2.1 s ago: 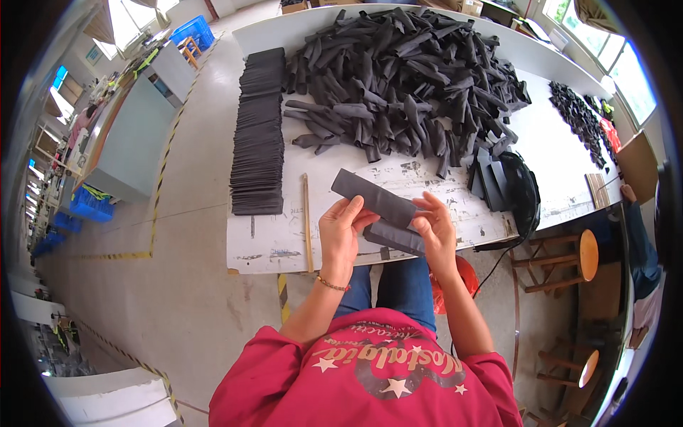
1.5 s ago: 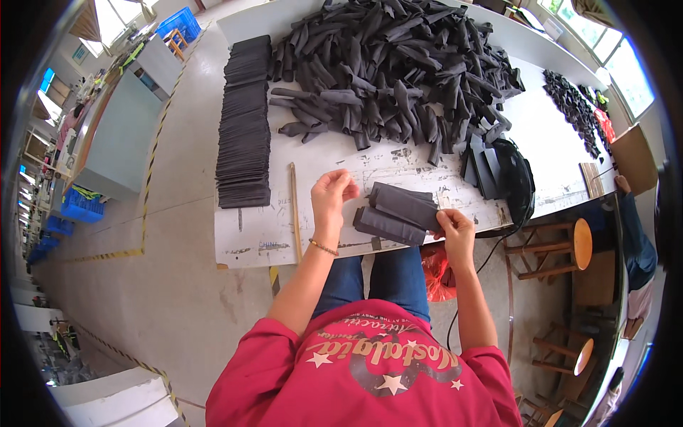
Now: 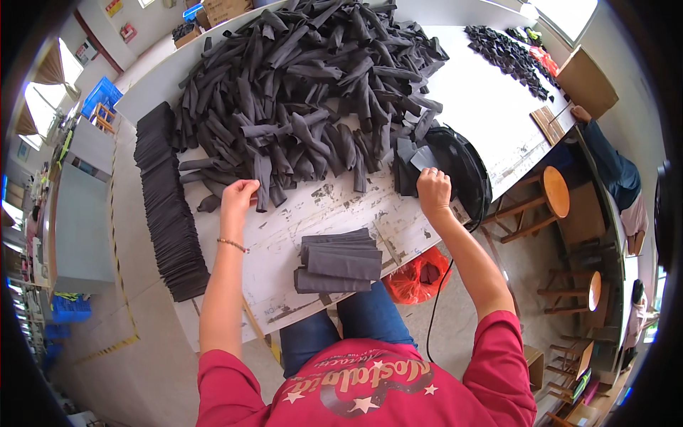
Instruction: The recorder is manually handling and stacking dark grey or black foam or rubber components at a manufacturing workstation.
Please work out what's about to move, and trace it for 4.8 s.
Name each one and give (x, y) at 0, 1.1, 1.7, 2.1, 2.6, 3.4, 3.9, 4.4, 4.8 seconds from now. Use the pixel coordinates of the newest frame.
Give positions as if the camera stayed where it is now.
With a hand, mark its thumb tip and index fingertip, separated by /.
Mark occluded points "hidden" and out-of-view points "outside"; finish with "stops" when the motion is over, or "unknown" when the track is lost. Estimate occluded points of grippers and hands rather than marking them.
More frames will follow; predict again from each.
dark grey fabric sleeve: (263, 183) (292, 240) (266, 254) (263, 254) (267, 256) (259, 269) (248, 278) (243, 284) (248, 281)
flat black insert strip: (424, 160) (330, 227) (343, 258) (335, 266) (342, 265) (332, 268) (316, 274) (304, 277) (315, 275)
left hand: (257, 182)/(258, 185) (319, 245)/(316, 221) (276, 246)/(271, 224) (272, 238)/(273, 234) (277, 238)/(283, 233) (283, 256)/(274, 238) (272, 257)/(284, 241) (263, 260)/(277, 244) (261, 256)/(278, 249)
right hand: (427, 177)/(430, 172) (353, 238)/(345, 228) (349, 270)/(341, 242) (349, 280)/(341, 261) (342, 274)/(328, 264) (326, 278)/(313, 261) (319, 286)/(311, 276) (319, 291)/(316, 278) (333, 292)/(336, 286)

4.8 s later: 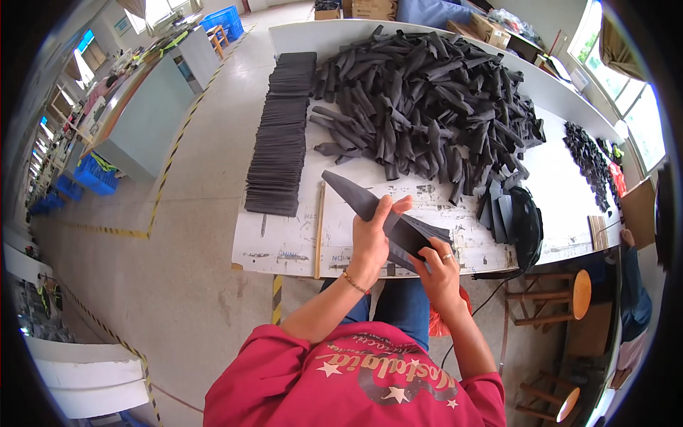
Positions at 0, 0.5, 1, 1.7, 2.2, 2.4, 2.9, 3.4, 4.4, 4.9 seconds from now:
dark grey fabric sleeve: (369, 208) (367, 212) (371, 218) (373, 218) (371, 216) (372, 215) (366, 215) (360, 213) (378, 218) (385, 224)
left hand: (387, 196)/(397, 201) (392, 208)/(406, 216) (370, 197)/(383, 191) (375, 204)/(388, 196) (376, 203)/(387, 195) (373, 202)/(386, 193) (360, 196)/(379, 187) (363, 197)/(377, 189) (349, 203)/(359, 202) (362, 208)/(367, 208)
right hand: (414, 258)/(423, 252) (401, 249)/(404, 245) (406, 252)/(412, 243) (406, 245)/(409, 240) (403, 243)/(407, 238) (402, 242)/(405, 236) (403, 232)/(403, 237) (398, 233)/(399, 226) (412, 240)/(408, 232) (417, 234)/(411, 235)

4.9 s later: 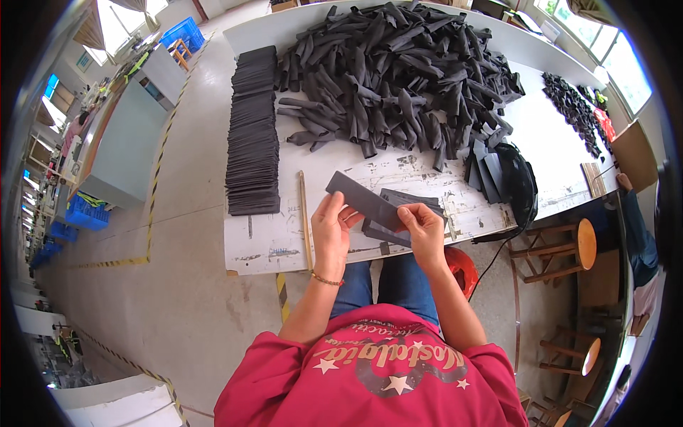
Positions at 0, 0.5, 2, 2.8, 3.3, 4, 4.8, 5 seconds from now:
dark grey fabric sleeve: (368, 203) (346, 193) (406, 220) (406, 220) (406, 220) (406, 220) hidden hidden
dark grey fabric sleeve: hidden hidden hidden (375, 129) (367, 166) (350, 181) (370, 184) (368, 181)
flat black insert strip: hidden hidden (490, 169) (495, 158) (433, 191) (411, 203) (432, 207) (423, 202)
left hand: (341, 191)/(346, 190) (312, 180)/(315, 172) (383, 92)/(380, 92) (371, 137)/(368, 135) (360, 166)/(356, 159) (351, 175)/(358, 174) (369, 179)/(377, 176) (373, 180)/(376, 170)
right hand: (403, 208)/(398, 209) (428, 208)/(423, 213) (491, 187)/(495, 180) (489, 171)/(492, 155) (428, 207)/(442, 198) (415, 225)/(416, 203) (422, 213)/(418, 195) (413, 213)/(416, 188)

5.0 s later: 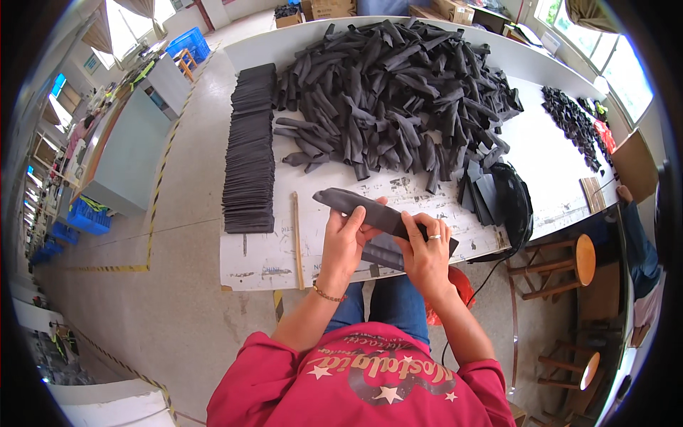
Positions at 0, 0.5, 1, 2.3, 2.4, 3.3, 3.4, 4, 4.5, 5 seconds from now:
dark grey fabric sleeve: (357, 207) (332, 207) (327, 208) (342, 211) (351, 215) (363, 225) (364, 226) (367, 229) stops
flat black insert strip: (411, 228) (380, 227) (374, 225) hidden hidden hidden hidden hidden hidden hidden
left hand: (362, 206)/(366, 196) (360, 200)/(372, 194) (346, 197)/(360, 191) (362, 210)/(378, 208) (369, 218)/(382, 217) (352, 233)/(361, 216) (353, 233)/(361, 215) (347, 232)/(359, 214) (346, 234)/(360, 214) (347, 238)/(360, 216)
right hand: (401, 239)/(404, 215) (384, 245)/(392, 226) (386, 244)/(392, 227) (407, 236)/(411, 222) (401, 231)/(401, 218) (382, 222)/(386, 216) (386, 217)/(389, 215) (391, 219)/(391, 214) (388, 233)/(386, 216) (392, 227)/(389, 217)

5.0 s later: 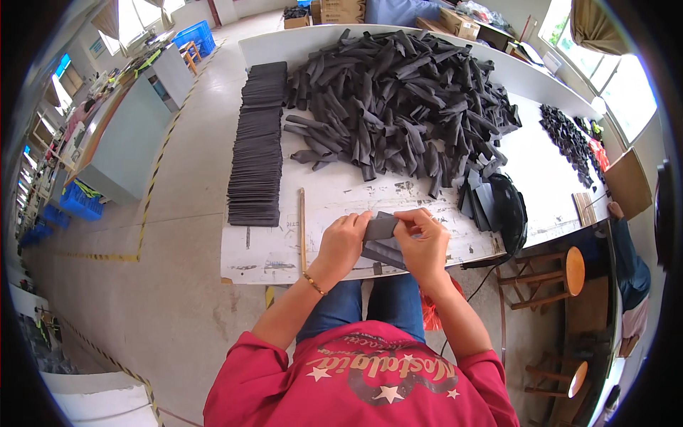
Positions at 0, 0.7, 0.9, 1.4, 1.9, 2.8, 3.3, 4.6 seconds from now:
dark grey fabric sleeve: (379, 227) (337, 215) (343, 219) (343, 220) (342, 221) (335, 219) (342, 220) (406, 239)
left hand: (354, 234)/(369, 214) (350, 204)/(365, 200) (354, 206)/(369, 202) (355, 211)/(369, 205) (358, 213)/(371, 207) (341, 206)/(359, 194) (348, 209)/(367, 197) (386, 220)/(386, 220)
right hand: (402, 224)/(399, 214) (373, 261)/(380, 248) (379, 256)/(385, 248) (379, 256)/(382, 249) (382, 251)/(384, 246) (369, 235)/(376, 233) (377, 225)/(374, 232) (440, 242)/(437, 246)

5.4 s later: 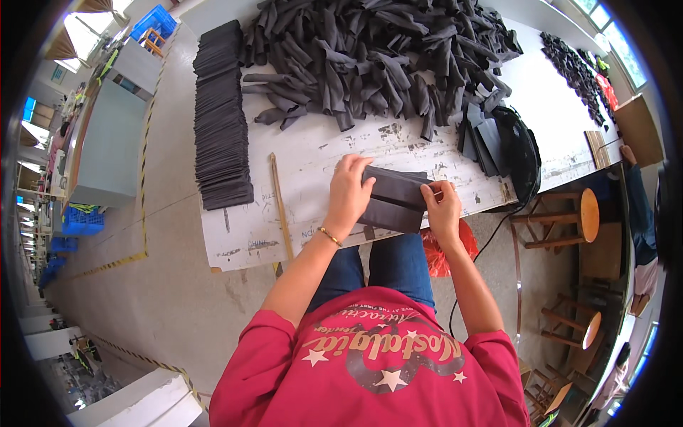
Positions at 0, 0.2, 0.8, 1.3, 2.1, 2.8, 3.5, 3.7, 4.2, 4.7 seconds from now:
dark grey fabric sleeve: (428, 121) (428, 121) (428, 121) (428, 121) (425, 122) (429, 134) (383, 120) (367, 127) (375, 141) (350, 142)
flat black insert strip: hidden hidden hidden (487, 132) (487, 132) (492, 131) (453, 154) (436, 168) (449, 175) (403, 176)
left hand: (375, 181)/(373, 163) (399, 195)/(403, 175) (398, 201)/(398, 176) (397, 200)/(399, 175) (419, 123)/(410, 125) (426, 137)/(424, 136) (389, 120)/(392, 118) (376, 126)/(378, 123) (385, 140)/(383, 137) (390, 143)/(395, 138)
right hand: (424, 187)/(429, 189) (422, 185)/(430, 181) (387, 204)/(408, 176) (394, 200)/(411, 172) (483, 149)/(495, 139) (490, 148)/(493, 143) (440, 169)/(458, 156) (424, 184)/(437, 155) (424, 173)/(429, 160) (397, 186)/(411, 159)

